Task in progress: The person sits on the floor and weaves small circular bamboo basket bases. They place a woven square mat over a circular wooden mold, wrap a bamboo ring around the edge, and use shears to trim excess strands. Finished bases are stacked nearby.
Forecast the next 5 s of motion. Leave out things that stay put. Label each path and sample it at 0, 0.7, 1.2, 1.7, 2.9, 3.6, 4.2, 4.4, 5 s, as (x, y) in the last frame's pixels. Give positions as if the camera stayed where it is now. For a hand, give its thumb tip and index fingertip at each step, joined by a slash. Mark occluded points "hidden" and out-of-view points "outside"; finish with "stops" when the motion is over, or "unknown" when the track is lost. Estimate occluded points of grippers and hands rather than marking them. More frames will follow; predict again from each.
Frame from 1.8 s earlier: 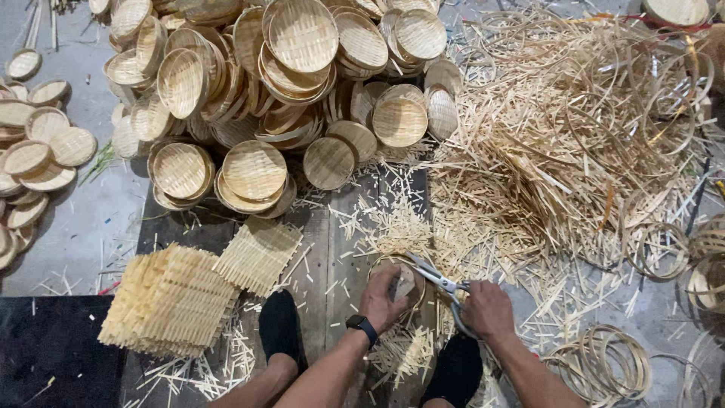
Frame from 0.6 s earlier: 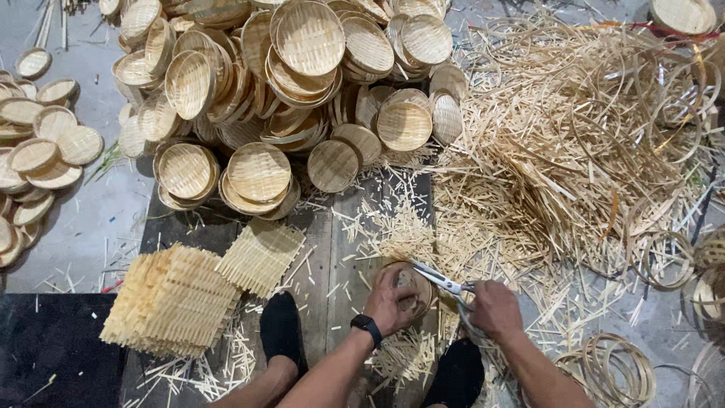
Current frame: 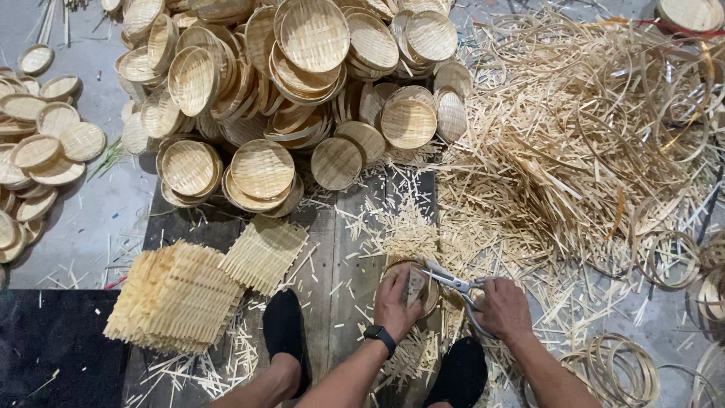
metal shears: (462, 288) (460, 290) (462, 292) (456, 290) (508, 288) stops
round wooden mold with handle: (412, 289) (412, 292) (413, 294) (410, 293) (415, 320) (409, 303) (409, 304) (408, 305) (423, 315)
round woven bamboo basket base: (409, 290) (407, 292) (408, 295) (408, 295) (415, 315) (409, 305) (408, 305) (405, 306) (416, 310)
left hand: (416, 304)/(407, 267) (423, 305)/(406, 268) (430, 306)/(407, 269) (427, 313)/(423, 272) (422, 279)/(419, 279) (389, 314)/(394, 312) (394, 319)/(396, 314) (389, 313)/(389, 308) (406, 292)/(408, 290)
right hand: (473, 302)/(488, 292) (474, 305)/(484, 292) (472, 307)/(488, 293) (473, 306)/(487, 292) (439, 306)/(439, 306) (435, 312)/(436, 316) (432, 319)/(435, 322) (434, 318)/(435, 318) (414, 326)/(427, 313)

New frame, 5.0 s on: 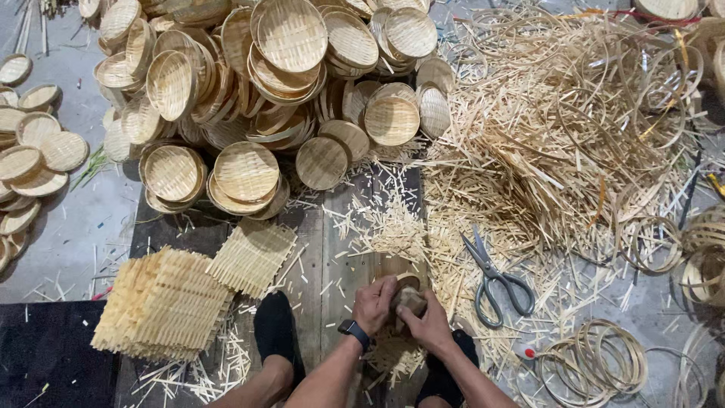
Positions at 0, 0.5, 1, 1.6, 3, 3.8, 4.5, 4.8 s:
round wooden mold with handle: (408, 300) (421, 311) (399, 306) (391, 291) hidden hidden hidden hidden
round woven bamboo basket base: (401, 296) (332, 261) (260, 183) stops
woven bamboo mat piece: (252, 257) (252, 257) (252, 257) (255, 256) (380, 284) (389, 298) stops
thin bamboo ring: hidden hidden hidden hidden hidden (611, 340) (420, 323) (412, 376)
left hand: (391, 279)/(393, 276) (298, 240)/(306, 248) (373, 284)/(381, 296) (262, 273)/(258, 276) (374, 319)/(369, 321) (386, 336)/(388, 340) (404, 280)/(416, 282) (378, 287)/(393, 318)
right hand: (399, 311)/(412, 298) (427, 311)/(428, 307) (416, 295)/(406, 291) (417, 300)/(415, 310) (409, 300)/(420, 297) (596, 334)/(612, 338) (427, 334)/(431, 305) (390, 331)/(392, 320)

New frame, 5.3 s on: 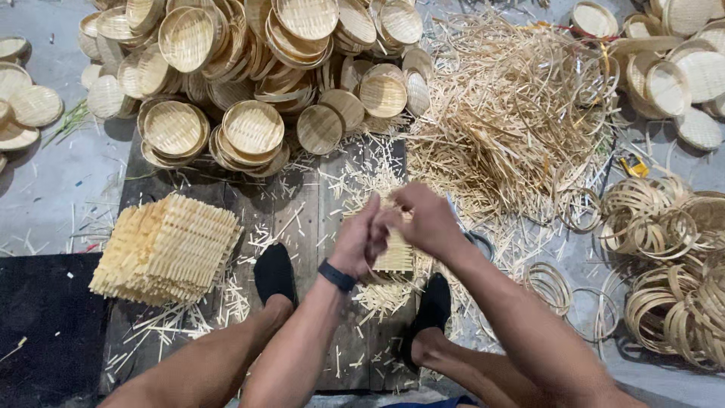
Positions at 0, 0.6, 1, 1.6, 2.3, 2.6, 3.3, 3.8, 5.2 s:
woven bamboo mat piece: (385, 244) (385, 244) (385, 244) (368, 225) (377, 237) (380, 243) (380, 229) (377, 226) (373, 225)
thin bamboo ring: (393, 244) (376, 227) (372, 221) (368, 227) (375, 239) (375, 245) (376, 232) (375, 229) (370, 228)
left hand: (360, 192)/(370, 217) (354, 185)/(342, 198) (343, 205)/(344, 203) (345, 227)/(339, 224) (360, 228)/(351, 223) (376, 216)/(374, 213) (372, 205)/(370, 205) (370, 202)/(370, 200) (364, 199)/(359, 201)
right hand: (390, 214)/(393, 206) (402, 190)/(412, 210) (399, 213)/(401, 210) (392, 220)/(396, 216) (401, 239)/(404, 236) (397, 230)/(403, 235) (374, 256)/(370, 266) (373, 253)/(368, 259) (366, 254)/(362, 265)

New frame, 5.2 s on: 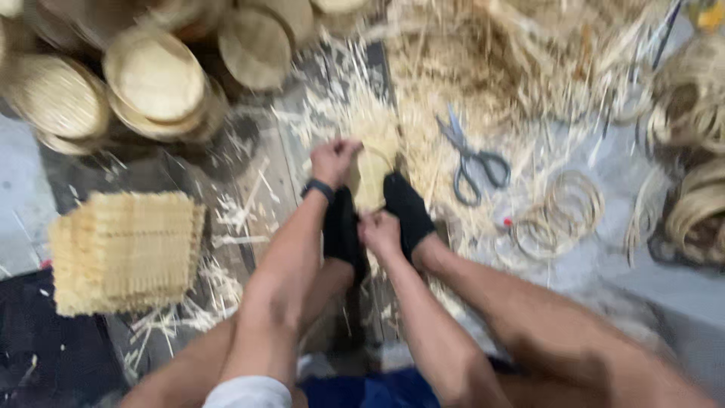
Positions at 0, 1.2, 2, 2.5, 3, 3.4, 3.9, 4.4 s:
metal shears: (470, 156) (470, 156) (470, 156) (460, 145) (453, 170) (422, 173) (418, 165) (422, 162)
woven bamboo mat piece: (372, 176) (356, 184) (369, 166) (357, 182) (362, 178) (360, 175) (374, 185) (372, 184)
thin bamboo ring: (369, 179) (356, 185) (368, 171) (355, 183) (360, 178) (360, 175) (374, 185) (372, 184)
left hand: (357, 144)/(352, 146) (328, 165)/(328, 173) (360, 183)/(364, 181) (374, 204)/(344, 165) (373, 194)/(355, 152) (378, 183)/(342, 158) (377, 197)/(362, 163) (378, 198)/(371, 163)
right hand: (367, 211)/(365, 224) (332, 153)/(347, 153) (528, 148)/(535, 128) (471, 189)/(488, 165) (455, 201)/(459, 186) (431, 197)/(446, 176) (433, 182)/(452, 174) (438, 184)/(452, 169)

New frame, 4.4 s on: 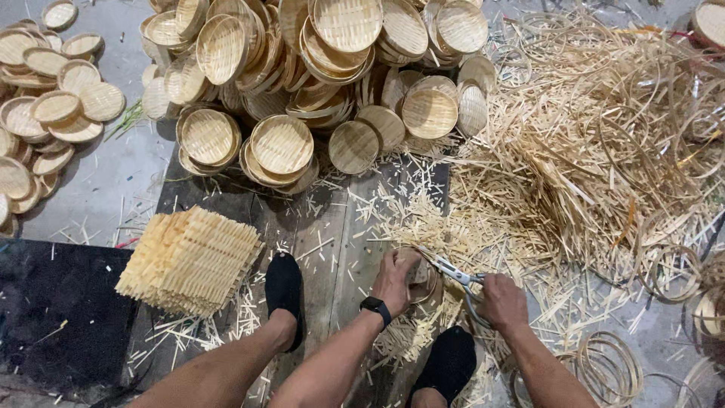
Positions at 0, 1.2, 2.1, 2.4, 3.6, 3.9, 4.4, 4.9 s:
metal shears: (462, 279) (458, 273) (457, 268) (460, 270) (467, 279) (504, 274) (509, 269) (509, 269)
round wooden mold with handle: (415, 273) (409, 270) (405, 264) (406, 263) (412, 275) (413, 286) (423, 300) (422, 298)
woven bamboo mat piece: (412, 275) (405, 270) (403, 264) (404, 264) (410, 275) (414, 284) (422, 298) (423, 299)
thin bamboo ring: (412, 275) (405, 270) (403, 264) (404, 264) (410, 275) (414, 284) (422, 298) (423, 299)
left hand: (414, 290)/(417, 258) (419, 290)/(418, 256) (419, 281)/(419, 257) (418, 286)/(420, 261) (416, 289)/(419, 252) (411, 253)/(409, 256) (424, 269)/(420, 268) (415, 265)/(415, 265)
right hand: (472, 299)/(488, 289) (465, 286)/(483, 283) (461, 285)/(481, 275) (464, 287)/(483, 277) (471, 296)/(489, 294) (490, 297)/(515, 288) (440, 285)/(441, 283) (443, 286)/(440, 288)

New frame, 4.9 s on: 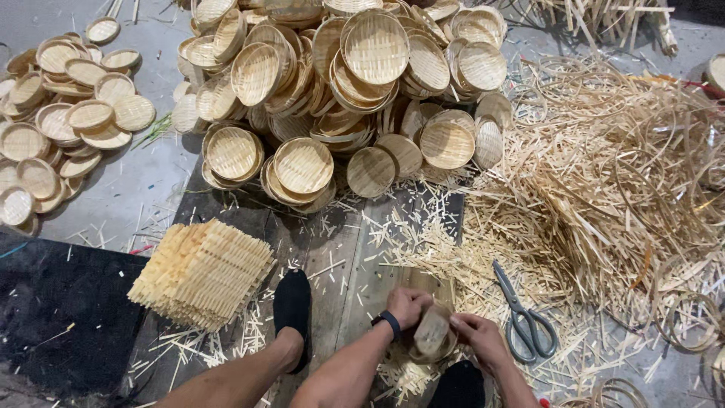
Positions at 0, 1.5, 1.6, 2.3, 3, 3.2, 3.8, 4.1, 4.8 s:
round wooden mold with handle: (432, 333) (428, 329) (435, 333) (430, 329) (439, 343) (433, 349) (431, 331) (429, 318) (429, 326)
round woven bamboo basket base: (304, 164) (304, 164) (304, 164) (304, 164) (304, 164) (304, 164) (304, 164) (304, 164) (300, 206)
woven bamboo mat piece: (432, 334) (426, 326) (429, 329) (419, 325) (347, 281) (263, 221) (318, 218) (318, 218) (288, 207)
thin bamboo ring: (432, 334) (426, 326) (429, 329) (419, 325) (347, 281) (263, 221) (318, 218) (318, 218) (288, 207)
left hand: (426, 297)/(426, 298) (409, 330)/(404, 320) (422, 335)/(406, 325) (419, 300)/(420, 304) (335, 259)/(334, 269) (248, 210)/(263, 209) (336, 260)/(323, 258) (371, 280)/(351, 277) (300, 221)/(293, 217)
right hand: (453, 322)/(450, 324) (446, 329)/(446, 331) (436, 331)/(442, 330) (422, 338)/(438, 325) (448, 340)/(443, 342) (443, 344)/(438, 344) (437, 331)/(436, 321) (436, 323)/(438, 305) (441, 349)/(437, 324)

